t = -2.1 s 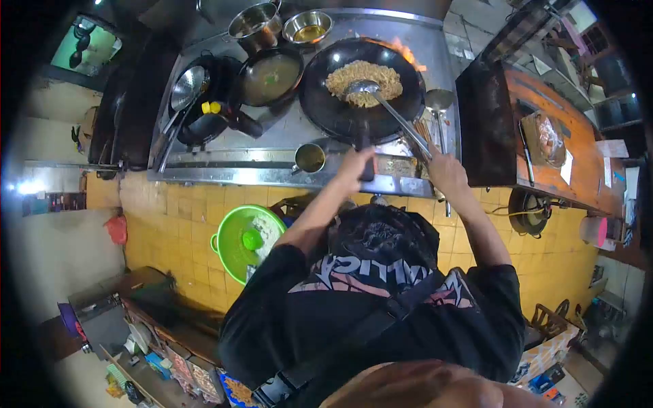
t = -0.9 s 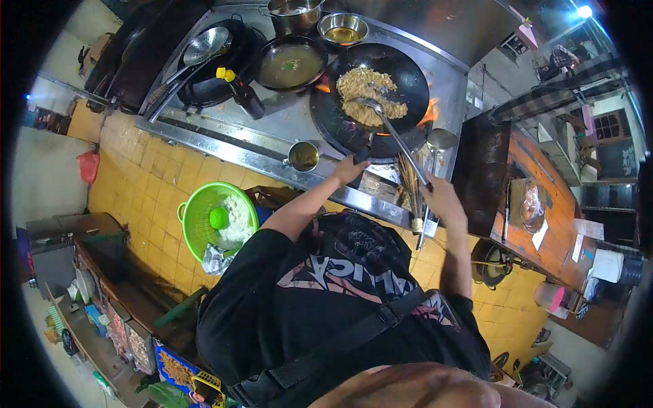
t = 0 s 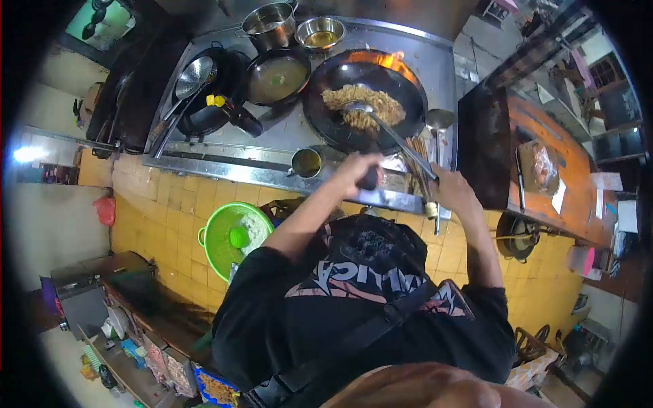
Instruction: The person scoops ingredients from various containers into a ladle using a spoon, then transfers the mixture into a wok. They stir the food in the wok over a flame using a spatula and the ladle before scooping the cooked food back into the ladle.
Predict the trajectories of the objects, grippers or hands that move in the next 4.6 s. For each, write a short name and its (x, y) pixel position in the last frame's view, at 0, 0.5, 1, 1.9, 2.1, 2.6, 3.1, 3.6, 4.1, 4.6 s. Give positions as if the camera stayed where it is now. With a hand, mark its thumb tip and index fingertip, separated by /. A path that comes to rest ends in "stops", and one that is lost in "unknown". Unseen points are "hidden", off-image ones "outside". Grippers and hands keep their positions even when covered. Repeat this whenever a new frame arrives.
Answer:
large black wok: (366, 102) (372, 87) (367, 83) (363, 99) (363, 105) (370, 98) (372, 83) (375, 85) (391, 109) (386, 92)
long-handled steel ladle: (394, 135) (406, 104) (397, 115) (392, 138) (393, 130) (421, 111) (425, 107) (410, 126) (415, 142) (408, 141)
left hand: (382, 156)/(380, 167) (372, 157)/(368, 158) (369, 154)/(364, 154) (375, 148)/(375, 154) (397, 192)/(396, 195) (376, 171)/(374, 175) (369, 155)/(366, 155) (371, 153)/(368, 155) (393, 182)/(388, 188) (375, 158)/(372, 160)
right hand: (432, 180)/(431, 163) (429, 163)/(433, 142) (416, 146)/(419, 135) (434, 181)/(430, 165) (435, 182)/(435, 166) (453, 174)/(459, 153) (431, 157)/(437, 139) (427, 165)/(428, 150) (444, 189)/(439, 169) (425, 185)/(426, 169)

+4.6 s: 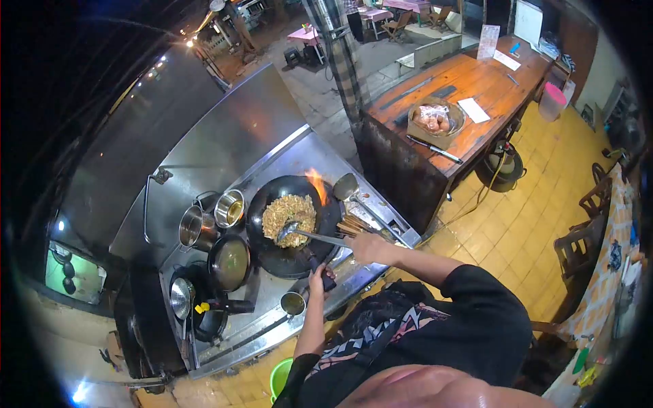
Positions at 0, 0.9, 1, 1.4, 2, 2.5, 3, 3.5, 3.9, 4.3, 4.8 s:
large black wok: (287, 217) (282, 216) (280, 220) (283, 234) (281, 238) (278, 220) (286, 233) (292, 233) (283, 219) stops
long-handled steel ladle: (318, 237) (305, 233) (302, 241) (306, 248) (315, 221) (305, 229) (306, 245) (311, 225) (311, 230) (316, 232) (319, 245)
left hand: (323, 262)/(324, 265) (321, 259)/(324, 263) (315, 256)/(320, 263) (318, 268)/(322, 272) (324, 277)/(328, 282) (317, 261)/(318, 264) (323, 273)/(327, 277) (330, 282)/(332, 288) (319, 263)/(319, 265) (320, 263)/(320, 267) (321, 271)/(328, 278)
right hand: (358, 248)/(349, 239) (343, 247)/(341, 242) (342, 248)/(339, 242) (358, 253)/(348, 243) (351, 227)/(353, 226) (330, 228)/(330, 223) (360, 241)/(345, 235) (362, 230)/(349, 220) (342, 241)/(340, 235) (337, 255)/(339, 249) (333, 260)/(340, 266)

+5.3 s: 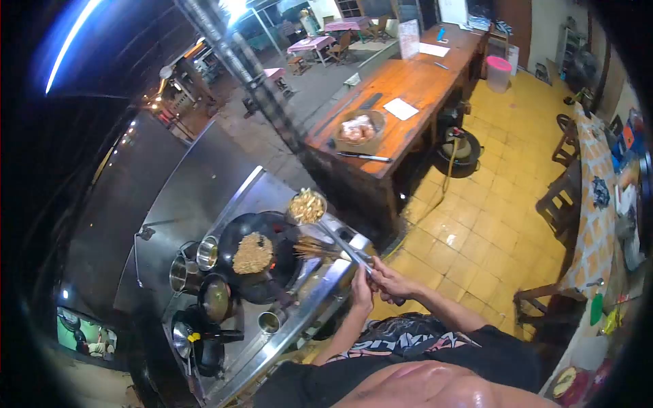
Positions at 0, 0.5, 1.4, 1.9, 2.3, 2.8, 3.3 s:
long-handled steel ladle: (338, 241) (516, 199) (592, 218) (606, 229) (613, 253) (609, 264) (612, 266)
small metal spoon: hidden hidden (602, 290) (619, 284) (633, 277) (622, 298) hidden
left hand: (360, 262)/(371, 266) (514, 244)/(509, 245) (572, 224)/(569, 226) (589, 227)/(587, 229) (597, 238)/(594, 239) (594, 244)/(593, 248) (599, 246)/(596, 249)
right hand: (371, 271)/(369, 255) (521, 265)/(526, 253) (596, 293)/(594, 296) (621, 294)/(619, 294) (631, 280)/(631, 280) (623, 305)/(622, 306) unknown

